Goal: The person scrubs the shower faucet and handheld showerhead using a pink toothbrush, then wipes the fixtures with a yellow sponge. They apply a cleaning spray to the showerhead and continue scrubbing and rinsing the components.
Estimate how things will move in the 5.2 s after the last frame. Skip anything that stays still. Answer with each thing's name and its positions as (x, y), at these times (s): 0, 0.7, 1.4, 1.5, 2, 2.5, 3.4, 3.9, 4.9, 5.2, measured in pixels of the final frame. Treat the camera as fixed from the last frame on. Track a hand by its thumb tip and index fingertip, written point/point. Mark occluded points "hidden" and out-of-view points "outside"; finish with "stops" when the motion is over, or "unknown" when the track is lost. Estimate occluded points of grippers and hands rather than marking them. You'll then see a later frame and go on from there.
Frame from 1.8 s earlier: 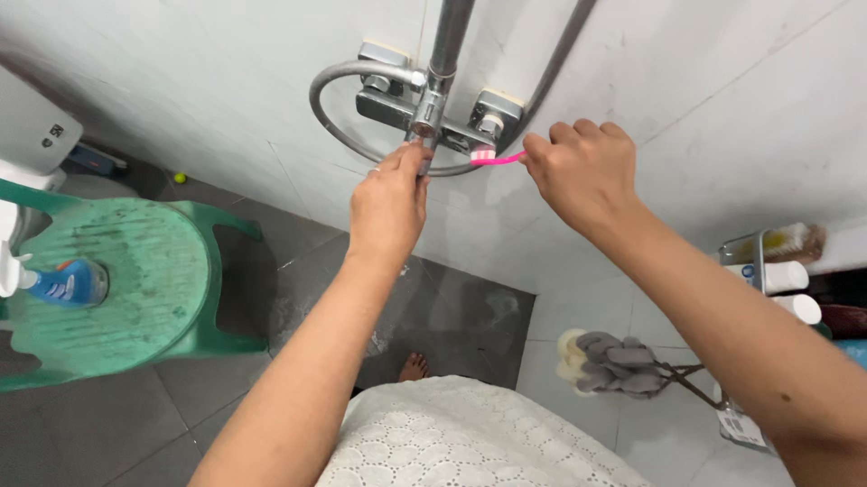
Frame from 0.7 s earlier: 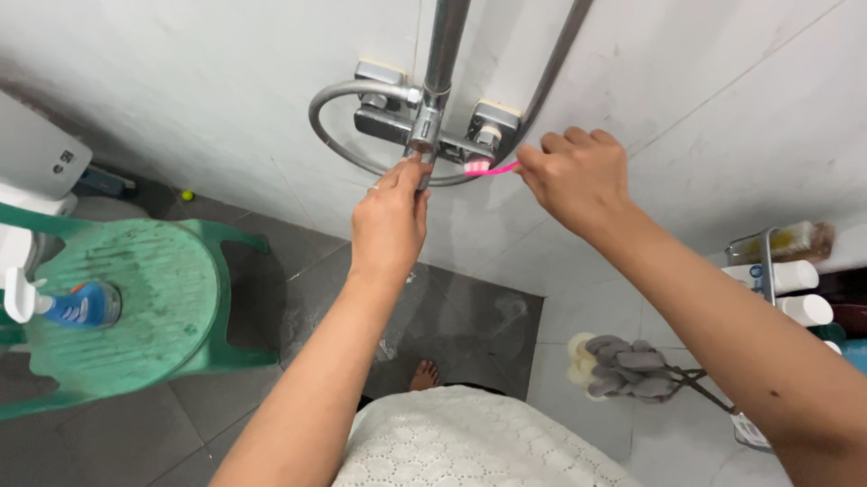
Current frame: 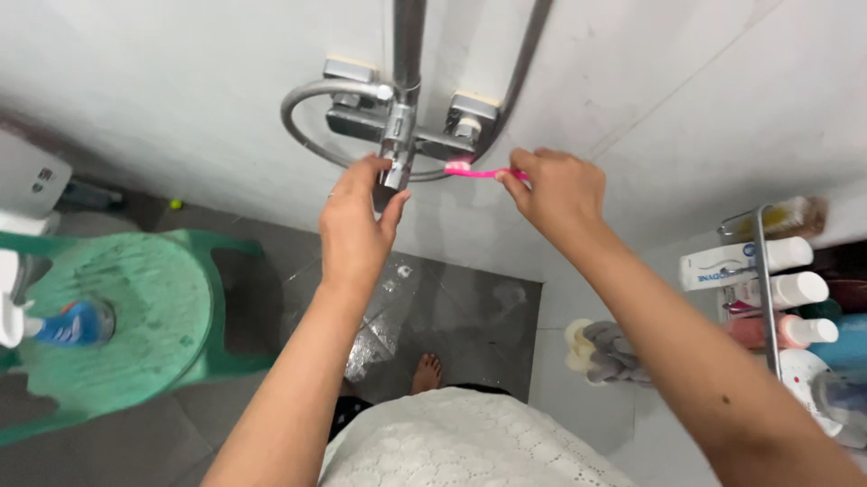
pink toothbrush: (499, 174) (427, 197) (429, 182) (444, 185) (444, 191) (433, 192) (439, 200) (440, 189) (444, 171) (426, 175)
left hand: (405, 190)/(382, 160) (393, 203)/(374, 180) (407, 193)/(380, 159) (412, 196)/(382, 162) (412, 188)/(385, 157) (409, 190)/(385, 157) (415, 198)/(387, 164) (408, 197)/(382, 166) (414, 195)/(359, 150) (390, 219)/(374, 172)
right hand: (493, 174)/(514, 172) (430, 194)/(448, 202) (443, 194)/(455, 207) (453, 193)/(462, 208) (447, 191)/(444, 189) (444, 205)/(438, 205) (445, 204)/(437, 205) (447, 196)/(445, 194) (446, 178)/(461, 177) (434, 182)/(455, 191)

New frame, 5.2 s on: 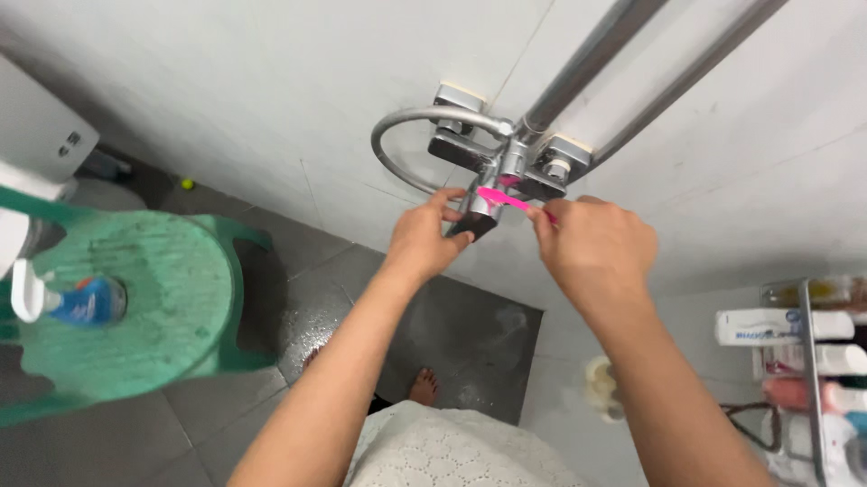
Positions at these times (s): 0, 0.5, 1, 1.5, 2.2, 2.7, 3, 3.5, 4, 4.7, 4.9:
pink toothbrush: (526, 207) (489, 208) (496, 230) (506, 255) (493, 283) (504, 280) (509, 278) (512, 259) (519, 275) (490, 298) (494, 245)
left hand: (468, 239)/(459, 192) (444, 241)/(466, 217) (450, 250)/(470, 224) (456, 231)/(469, 214) (469, 216)/(484, 214) (466, 212)/(476, 202) (469, 211)/(478, 196) (463, 210)/(475, 197) (452, 197)/(470, 201) (480, 206)/(488, 204) (473, 208)/(485, 209)
right hand: (535, 216)/(549, 226) (492, 214)/(514, 235) (495, 240)/(512, 247) (501, 257)/(511, 270) (500, 283)/(480, 301) (503, 258)/(481, 286) (506, 254)/(490, 293) (505, 240)/(494, 275) (511, 256)/(504, 289) (506, 285)/(477, 303) (497, 258)/(477, 272)

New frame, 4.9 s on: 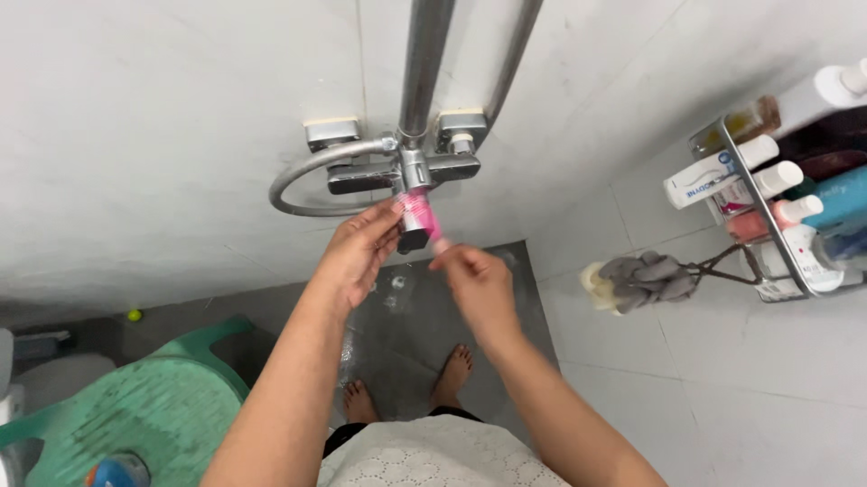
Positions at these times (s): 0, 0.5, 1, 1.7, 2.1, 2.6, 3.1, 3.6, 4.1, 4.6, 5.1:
pink toothbrush: (435, 235) (394, 190) (365, 209) (365, 211) (380, 213) (378, 203) (398, 218) (405, 217) (422, 226) (426, 236) (452, 212)
left hand: (396, 211)/(408, 203) (346, 207)/(348, 183) (311, 195)/(341, 179) (310, 191)/(338, 176) (369, 193)/(375, 189) (353, 190)/(360, 186) (382, 199)/(400, 200) (392, 203)/(408, 198) (406, 198)/(417, 193) (418, 212)/(430, 212) (418, 202)/(428, 192)
right hand: (444, 247)/(435, 268) (390, 201)/(419, 210) (363, 215)/(391, 229) (365, 221)/(386, 228) (376, 222)/(397, 236) (375, 220)/(392, 230) (389, 227)/(412, 236) (398, 229)/(421, 240) (411, 233)/(428, 242) (430, 247)/(439, 259) (449, 217)/(458, 242)

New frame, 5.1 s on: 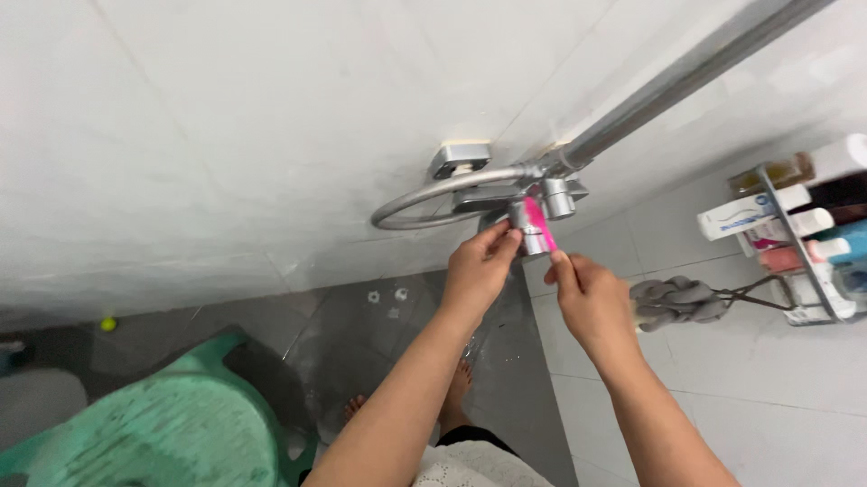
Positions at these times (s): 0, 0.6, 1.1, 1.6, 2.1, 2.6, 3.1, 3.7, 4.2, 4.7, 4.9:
pink toothbrush: (551, 245) (561, 250) (549, 253) (572, 291) (428, 314) outside outside outside outside (628, 468) (580, 398)
left hand: (517, 233)/(513, 223) (521, 245)/(514, 218) (499, 221)/(513, 226) (476, 247)/(483, 236) (428, 331)/(435, 305) outside outside outside outside outside/(606, 449) (586, 415)/(575, 383)
right hand: (553, 250)/(550, 273) (566, 249)/(573, 262) (561, 267)/(577, 282) (573, 275)/(567, 319) (453, 330)/(450, 352) outside outside outside (590, 486)/(616, 444) outside/(762, 456) (658, 351)/(654, 340)

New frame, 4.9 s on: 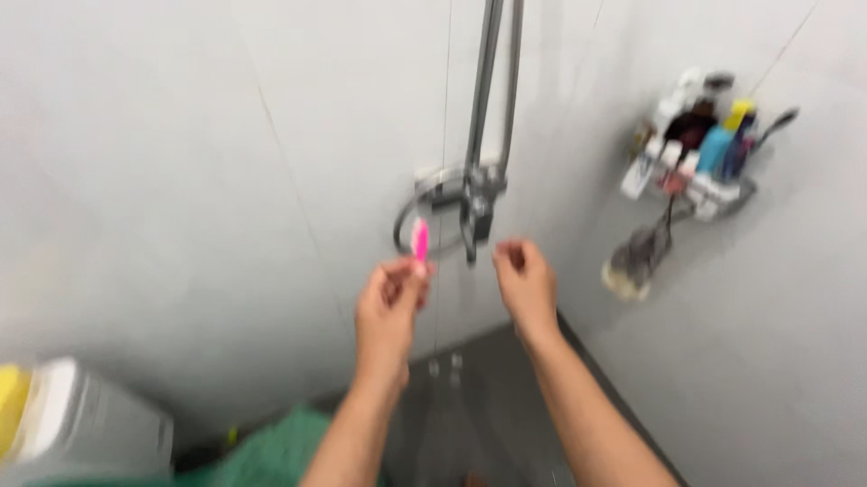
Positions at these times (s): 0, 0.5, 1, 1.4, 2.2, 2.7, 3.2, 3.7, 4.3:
pink toothbrush: (420, 261) (426, 196) outside outside outside outside (442, 216) (435, 249) (440, 275)
chrome handheld showerhead: hidden outside outside outside outside outside (537, 83) (504, 143) (506, 137)
chrome faucet lever: (481, 225) (481, 225) (481, 225) (481, 225) (481, 225) (481, 225) (481, 225) (481, 225) (464, 193)
left hand: (418, 262)/(422, 260) (425, 188)/(426, 186) outside outside outside outside (458, 182)/(459, 188) (449, 217)/(440, 216) (453, 248)/(447, 239)
right hand: (497, 246)/(500, 244) (486, 15)/(483, 19) outside outside outside outside (540, 131)/(551, 133) (517, 192)/(524, 190) (502, 189)/(520, 202)

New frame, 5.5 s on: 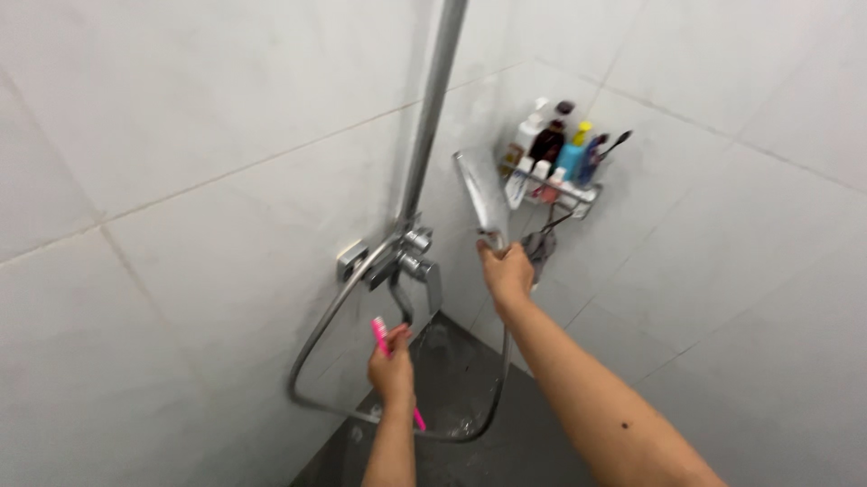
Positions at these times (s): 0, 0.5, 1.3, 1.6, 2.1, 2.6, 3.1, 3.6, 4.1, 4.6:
pink toothbrush: (397, 372) (411, 331) (422, 356) (404, 361) (416, 382) (435, 346) (431, 341) (434, 348) (441, 357) (434, 368)
chrome handheld showerhead: (485, 208) (471, 204) (464, 237) (482, 236) (512, 263) (493, 248) (487, 228) (506, 184) (496, 233) (483, 235)
left hand: (400, 330)/(403, 324) (428, 323)/(422, 305) (431, 318)/(432, 318) (414, 323)/(414, 330) (421, 343)/(422, 339) (435, 309)/(441, 302) (439, 299)/(442, 296) (431, 304)/(440, 319) (431, 317)/(450, 333) (440, 336)/(442, 331)
right hand: (477, 241)/(496, 257) (461, 244)/(489, 258) (473, 268)/(496, 271) (479, 272)/(507, 285) (508, 295)/(530, 309) (489, 283)/(510, 300) (484, 262)/(509, 280) (494, 224)/(517, 247) (488, 265)/(504, 282) (479, 269)/(494, 284)

